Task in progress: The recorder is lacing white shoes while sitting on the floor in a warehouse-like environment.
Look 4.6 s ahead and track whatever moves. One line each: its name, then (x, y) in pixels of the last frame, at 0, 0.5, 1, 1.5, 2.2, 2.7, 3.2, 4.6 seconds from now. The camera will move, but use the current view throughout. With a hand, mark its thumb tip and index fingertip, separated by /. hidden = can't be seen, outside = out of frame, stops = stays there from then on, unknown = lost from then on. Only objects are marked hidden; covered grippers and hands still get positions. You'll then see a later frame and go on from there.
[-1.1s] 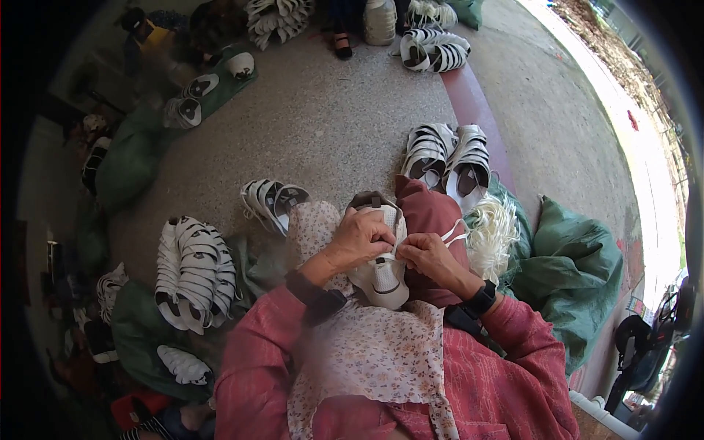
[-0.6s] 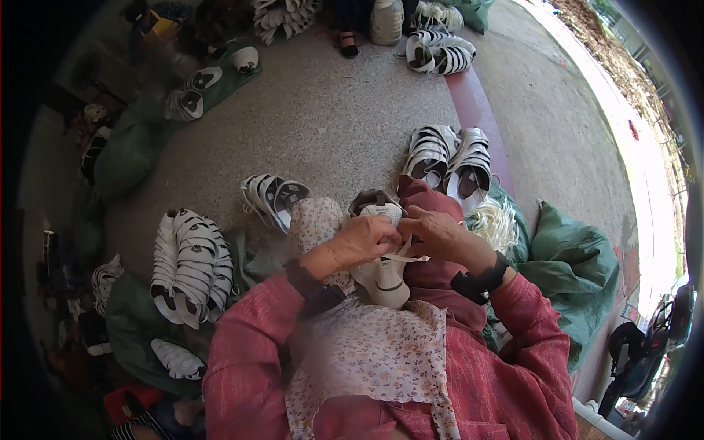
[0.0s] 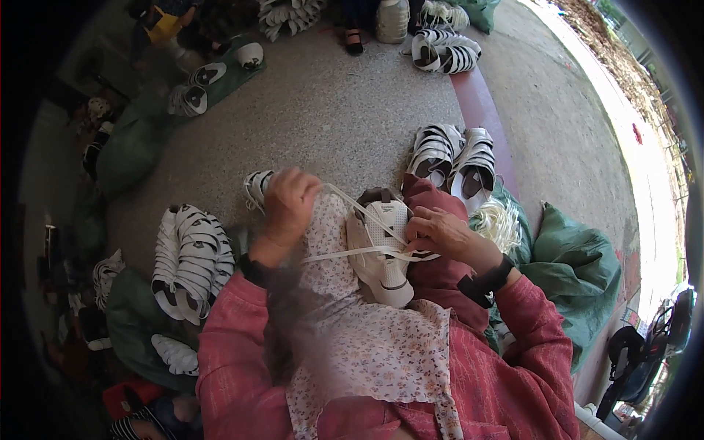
left hand: (312, 187)/(307, 187) (207, 220)/(202, 216) (368, 225)/(355, 211) (363, 240)/(337, 246) (327, 263)/(348, 268) (202, 280)/(206, 279) (173, 281)/(183, 277) (365, 254)/(360, 260)
right hand: (410, 250)/(415, 237) (409, 237)/(406, 232) (410, 251)/(404, 241) (413, 256)/(405, 236) (393, 248)/(395, 242) (465, 211)/(463, 209) (515, 245)/(517, 247) (379, 272)/(379, 259)

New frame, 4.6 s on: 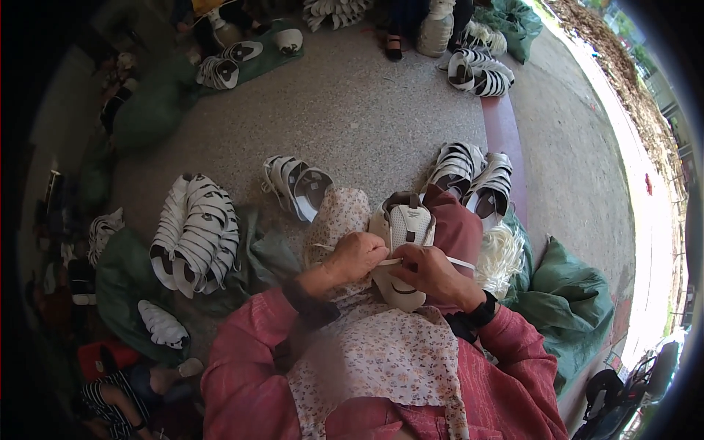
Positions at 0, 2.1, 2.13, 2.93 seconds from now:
white shoelace: (394, 262) (417, 253) (417, 253) (436, 228)
left hand: (385, 253)/(378, 258) (389, 269)/(388, 260) (387, 271)/(387, 261) (430, 267)/(436, 258)
right hand: (396, 273)/(397, 260) (532, 162)/(529, 166) (548, 159)/(547, 163) (578, 203)/(572, 191)

